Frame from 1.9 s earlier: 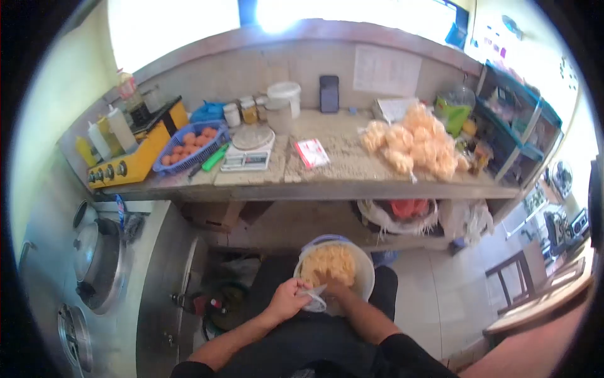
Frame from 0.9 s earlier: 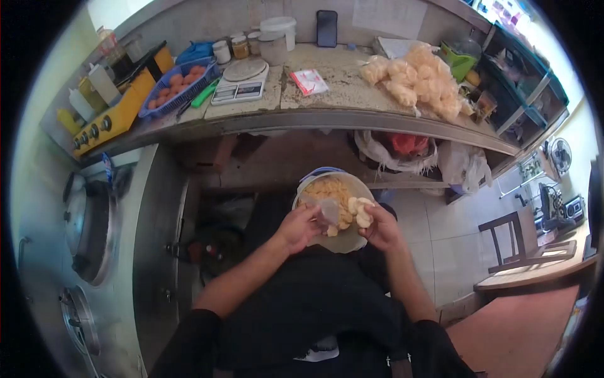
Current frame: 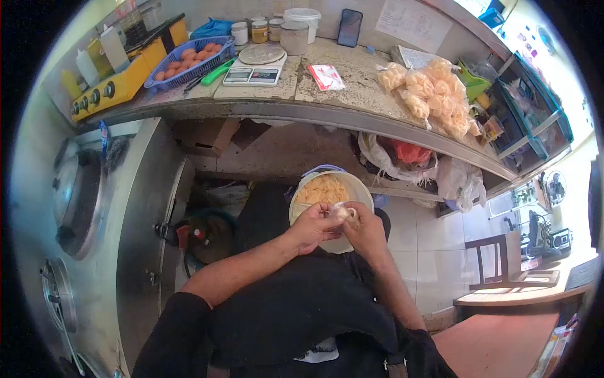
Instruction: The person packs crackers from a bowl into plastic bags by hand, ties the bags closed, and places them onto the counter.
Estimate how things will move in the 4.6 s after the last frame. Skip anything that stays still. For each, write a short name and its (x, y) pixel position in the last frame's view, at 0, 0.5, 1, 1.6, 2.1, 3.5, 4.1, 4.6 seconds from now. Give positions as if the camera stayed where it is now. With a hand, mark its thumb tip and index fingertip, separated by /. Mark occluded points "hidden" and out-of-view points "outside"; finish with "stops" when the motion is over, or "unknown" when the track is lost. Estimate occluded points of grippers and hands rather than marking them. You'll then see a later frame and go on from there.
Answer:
clear plastic bag: (338, 215) (336, 215) (335, 216) (336, 224) (337, 217) (322, 229) (333, 214) (334, 214)
left hand: (338, 216)/(336, 211) (330, 210)/(328, 208) (331, 212)/(328, 207) (335, 211)/(335, 212) (333, 211)/(332, 212) (318, 222)/(311, 218) (324, 206)/(328, 205) (324, 207)/(327, 208)
right hand: (343, 221)/(351, 205) (348, 220)/(351, 211) (349, 218)/(349, 211) (341, 224)/(344, 214) (347, 222)/(350, 208) (325, 220)/(327, 214) (357, 206)/(349, 203) (343, 209)/(344, 202)

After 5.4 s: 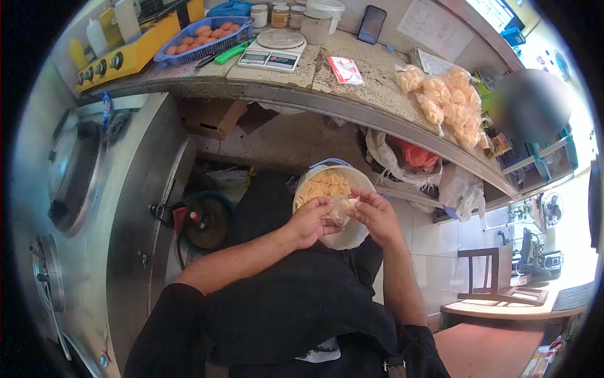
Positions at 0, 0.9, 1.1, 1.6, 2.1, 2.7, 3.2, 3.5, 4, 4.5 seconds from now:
clear plastic bag: (339, 211) (328, 221) (325, 219) (325, 217) (327, 231) (325, 231) (324, 231) (325, 232) (319, 235) (323, 221)
left hand: (330, 203)/(332, 204) (323, 215)/(319, 215) (320, 214)/(315, 215) (320, 207)/(319, 211) (324, 231)/(313, 227) (324, 231)/(313, 229) (323, 233)/(312, 230) (323, 233)/(313, 229) (323, 223)/(317, 229) (319, 216)/(316, 213)
right hand: (358, 202)/(354, 193) (326, 181)/(329, 178) (320, 178)/(325, 174) (347, 209)/(344, 211) (328, 196)/(328, 193) (315, 199)/(316, 192) (314, 203)/(314, 198) (311, 203)/(312, 196) (388, 205)/(391, 188) (351, 187)/(354, 173)

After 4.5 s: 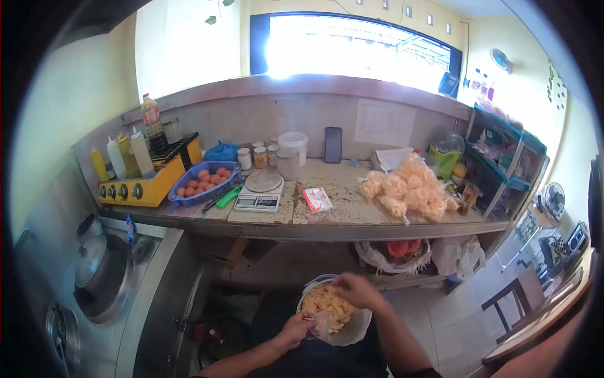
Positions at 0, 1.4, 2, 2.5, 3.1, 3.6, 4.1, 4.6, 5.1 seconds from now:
clear plastic bag: (322, 324) (319, 323) (317, 323) (319, 329) (328, 328) (322, 328) (319, 314) (326, 278) (332, 256)
left hand: (317, 321)/(315, 319) (316, 314)/(318, 314) (316, 314)/(317, 315) (317, 315)/(319, 316) (322, 316)/(323, 318) (319, 311)/(318, 312) (323, 302)/(328, 274) (320, 290)/(333, 260) (331, 297)/(344, 267)
right hand: (334, 293)/(335, 282) (324, 333)/(322, 327) (339, 311)/(340, 305) (324, 328)/(326, 321) (327, 328)/(327, 318) (325, 330)/(328, 319) (327, 295)/(334, 290) (320, 242)/(324, 236) (312, 212)/(322, 209)

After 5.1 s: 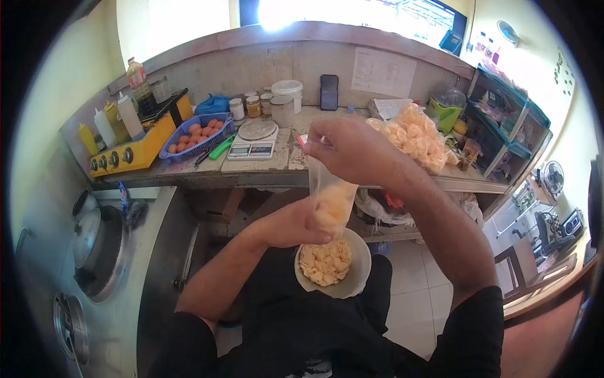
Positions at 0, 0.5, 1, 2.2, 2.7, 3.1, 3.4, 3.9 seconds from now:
clear plastic bag: (331, 197) (321, 243) (312, 267) (308, 275) (309, 275) (312, 269) (314, 267) (326, 243)
left hand: (331, 242)/(344, 210) (315, 209)/(323, 210) (300, 264)/(298, 252) (294, 276)/(290, 263) (295, 277)/(292, 265) (301, 268)/(297, 257) (307, 261)/(304, 248) (313, 219)/(329, 220)
right hand: (309, 147)/(320, 145) (332, 226)/(329, 225) (343, 264)/(340, 257) (330, 256)/(329, 252) (319, 258)/(322, 254) (329, 252)/(330, 252) (327, 265)/(326, 259) (319, 215)/(325, 209)

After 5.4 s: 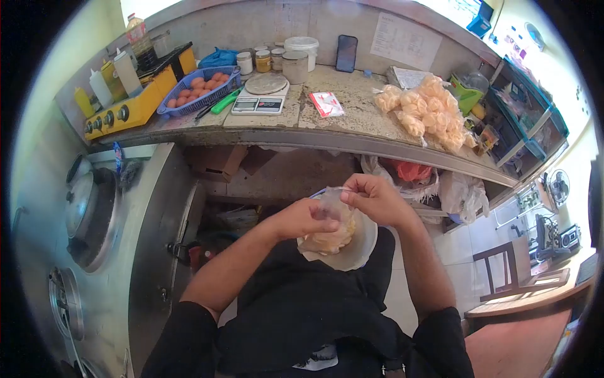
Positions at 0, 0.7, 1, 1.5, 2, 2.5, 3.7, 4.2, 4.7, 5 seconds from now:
clear plastic bag: (329, 225) (310, 222) (309, 213) (321, 193) (333, 211) (331, 224) (329, 244) (330, 251) (330, 246) (325, 247)
pale cracker: hidden (359, 208) (371, 203) (438, 377) outside hidden hidden hidden hidden hidden
left hand: (334, 224)/(340, 220) (313, 204)/(325, 200) (305, 183)/(323, 188) (317, 158)/(338, 165) (337, 182)/(354, 186) (340, 198)/(354, 205) (334, 255)/(340, 240) (330, 270)/(338, 250) (332, 256)/(336, 247) (331, 259)/(338, 242)
right hand: (343, 196)/(344, 197) (364, 202)/(360, 184) (374, 212)/(373, 195) outside outside (400, 281)/(427, 230) (357, 245)/(356, 231) (338, 264)/(339, 254) (339, 256)/(340, 246) (335, 236)/(335, 234)

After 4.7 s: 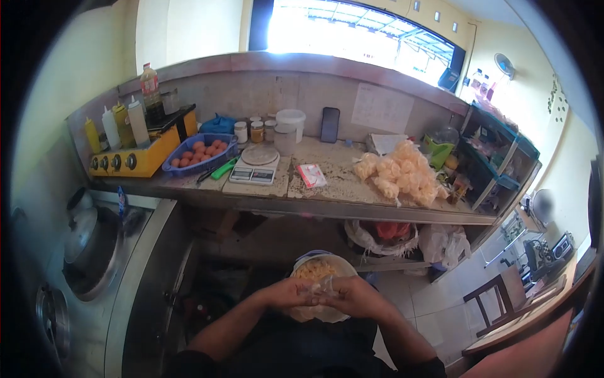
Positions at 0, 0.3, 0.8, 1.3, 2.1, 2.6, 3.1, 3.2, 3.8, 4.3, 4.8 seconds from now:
clear plastic bag: (316, 296) (312, 297) (314, 292) (319, 289) (304, 306) (305, 285) (277, 258) (272, 253) (292, 243) (318, 283) (310, 242)
left hand: (318, 304)/(322, 298) (318, 306)/(323, 294) (325, 301)/(322, 270) (326, 294)/(326, 279) (327, 289)/(333, 286) (281, 286)/(293, 279) (297, 275)/(315, 267) (283, 269)/(312, 271) (304, 264)/(318, 273) (320, 297)/(316, 296) (324, 262)/(332, 270)
right hand: (324, 303)/(324, 295) (320, 287)/(320, 286) (320, 292)/(320, 292) (318, 292)/(332, 291) (323, 301)/(304, 276) (328, 286)/(329, 277) (295, 282)/(294, 274) (292, 289)/(289, 291) (310, 287)/(307, 281) (320, 290)/(323, 286) (329, 276)/(326, 262)

